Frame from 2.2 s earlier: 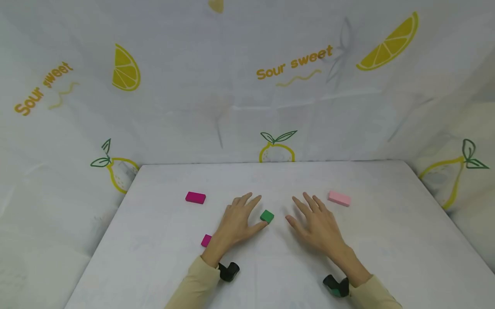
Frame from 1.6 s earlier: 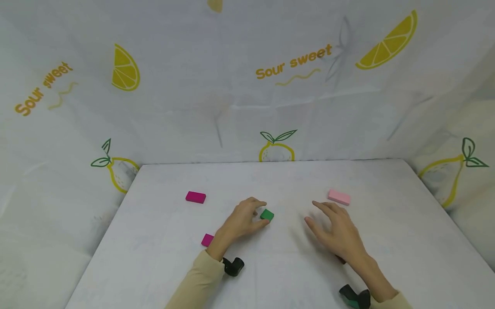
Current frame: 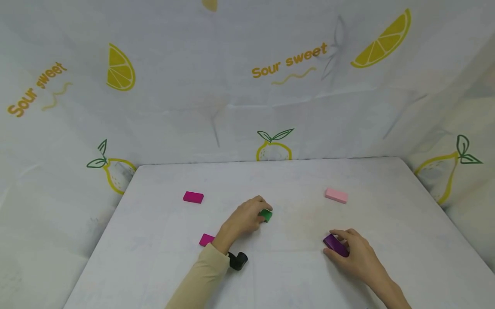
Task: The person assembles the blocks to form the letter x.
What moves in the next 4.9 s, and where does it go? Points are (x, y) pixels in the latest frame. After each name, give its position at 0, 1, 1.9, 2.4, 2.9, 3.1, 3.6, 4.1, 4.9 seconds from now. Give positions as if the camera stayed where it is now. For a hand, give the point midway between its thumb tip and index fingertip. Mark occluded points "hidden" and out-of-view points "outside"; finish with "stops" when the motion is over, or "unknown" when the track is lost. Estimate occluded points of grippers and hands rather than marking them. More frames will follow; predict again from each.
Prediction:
purple rectangular block: (336, 245) (326, 241) (299, 231) (285, 228) (282, 225) (281, 224) stops
right hand: (333, 244) (326, 242) (299, 233) (286, 229) (283, 226) (282, 226) (280, 225) stops

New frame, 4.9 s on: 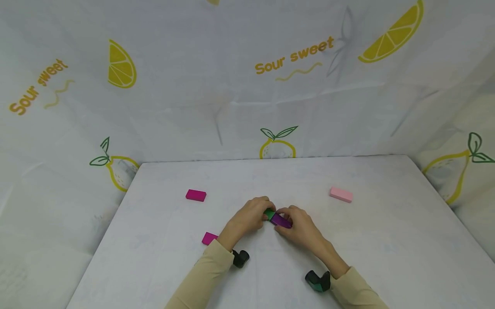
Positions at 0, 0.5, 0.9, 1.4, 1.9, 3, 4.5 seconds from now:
left hand: (277, 217) (277, 216) (277, 216) (277, 216) (277, 216) (255, 225) (227, 248)

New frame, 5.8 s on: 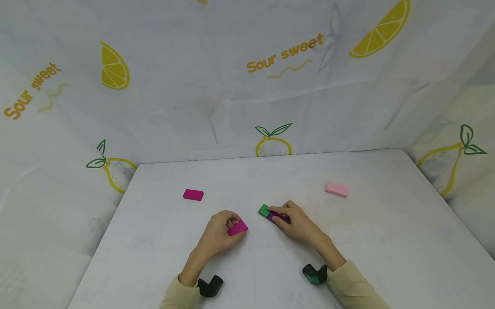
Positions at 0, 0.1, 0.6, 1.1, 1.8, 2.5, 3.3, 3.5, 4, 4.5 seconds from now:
magenta rectangular block: (237, 227) (241, 226) (247, 220) (252, 220) (256, 218) stops
left hand: (247, 230) (250, 227) (256, 221) (261, 221) (265, 219) stops

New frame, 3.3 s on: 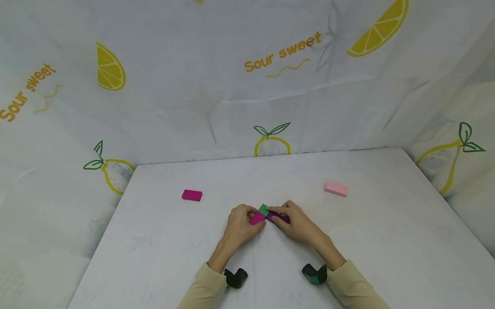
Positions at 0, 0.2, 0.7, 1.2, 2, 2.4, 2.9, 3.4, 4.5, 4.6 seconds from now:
left hand: (266, 219) (266, 219) (267, 219) (266, 220) (274, 215) stops

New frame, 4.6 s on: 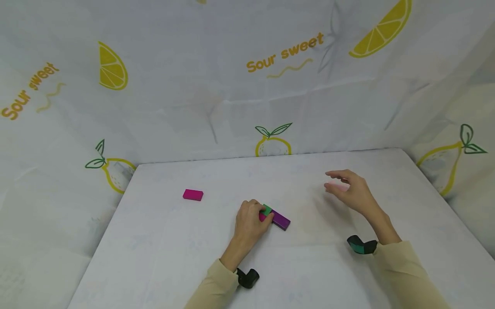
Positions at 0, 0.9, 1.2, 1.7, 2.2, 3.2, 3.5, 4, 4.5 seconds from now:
light pink rectangular block: (337, 185) (336, 188) (335, 188) (334, 188) (326, 187) (301, 191) (294, 192) (287, 194) (280, 197)
right hand: (333, 181) (335, 187) (336, 188) (336, 189) (326, 189) (303, 193) (298, 194) (291, 196) (284, 199)

